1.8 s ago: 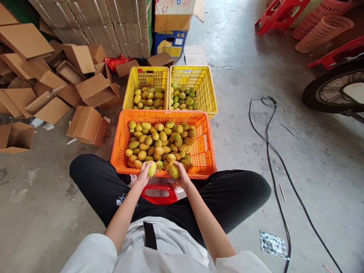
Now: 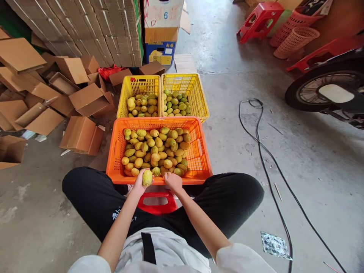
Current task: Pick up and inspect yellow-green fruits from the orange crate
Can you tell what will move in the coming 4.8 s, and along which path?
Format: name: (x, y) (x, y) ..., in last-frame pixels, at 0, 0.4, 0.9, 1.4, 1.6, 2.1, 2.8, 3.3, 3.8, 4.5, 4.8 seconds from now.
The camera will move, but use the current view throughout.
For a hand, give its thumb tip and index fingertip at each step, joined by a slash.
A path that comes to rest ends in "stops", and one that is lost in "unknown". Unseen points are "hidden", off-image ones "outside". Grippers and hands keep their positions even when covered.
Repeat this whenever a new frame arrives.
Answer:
yellow-green fruit: (147, 177) (176, 112) hidden hidden hidden hidden hidden hidden hidden hidden hidden
ridged yellow fruit: hidden hidden hidden hidden hidden hidden (151, 172) (145, 165) (150, 166) (140, 168) (142, 166)
left hand: (146, 167)/(148, 169) (157, 123)/(167, 123) (148, 164)/(146, 164) (141, 171)/(138, 166) (142, 168)/(137, 162) (143, 166)/(143, 160) (154, 159)/(156, 162) (142, 158)/(142, 153) (148, 158)/(142, 155) (143, 173)/(142, 165) (146, 173)/(143, 165)
right hand: (164, 171)/(163, 171) (163, 171)/(164, 173) (164, 172)/(164, 174) (164, 172)/(165, 168) (164, 166)/(165, 157) (160, 170)/(154, 168) (172, 173)/(164, 165) (157, 167)/(158, 163) (157, 168)/(157, 163) (157, 170)/(158, 164) (158, 178)/(158, 169)

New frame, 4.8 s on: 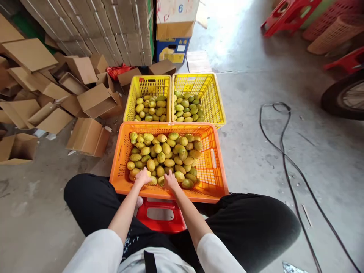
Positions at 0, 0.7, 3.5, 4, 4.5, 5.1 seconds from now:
ridged yellow fruit: (147, 174) (156, 178) (154, 180) (154, 181) (155, 182) (150, 181)
yellow-green fruit: hidden (180, 173) (174, 185) (178, 185) (173, 179) (176, 180)
left hand: (151, 182)/(148, 172) (160, 178)/(155, 174) (160, 179)/(154, 175) (159, 177)/(153, 175) (159, 178)/(153, 175) (152, 173)/(149, 172)
right hand: (164, 188)/(164, 177) (186, 167)/(177, 166) (172, 179)/(174, 176) (178, 180)/(178, 178) (172, 174)/(173, 173) (178, 171)/(176, 173)

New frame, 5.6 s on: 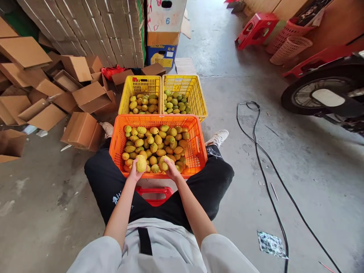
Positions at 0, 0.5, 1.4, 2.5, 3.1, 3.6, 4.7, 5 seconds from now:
left hand: (138, 157)/(142, 157) (141, 157)/(143, 158) (147, 161)/(146, 158) (147, 160)/(147, 159) (135, 157)/(142, 155) (141, 157)/(143, 157) (137, 157)/(143, 156) (137, 157)/(142, 157)
right hand: (163, 158)/(164, 158) (166, 156)/(163, 159) (159, 162)/(160, 158) (164, 159)/(165, 158) (172, 156)/(169, 157) (164, 158)/(164, 158) (165, 159)/(161, 158) (167, 157)/(164, 157)

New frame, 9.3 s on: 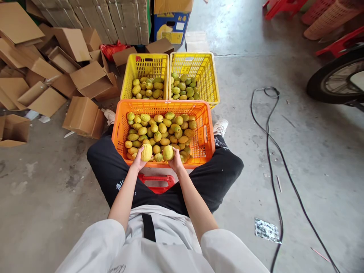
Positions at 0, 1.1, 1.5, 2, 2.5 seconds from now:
right hand: (172, 146)/(168, 147) (169, 147)/(167, 149) (166, 148)/(168, 149) (165, 150)/(168, 150) (170, 148)/(168, 149)

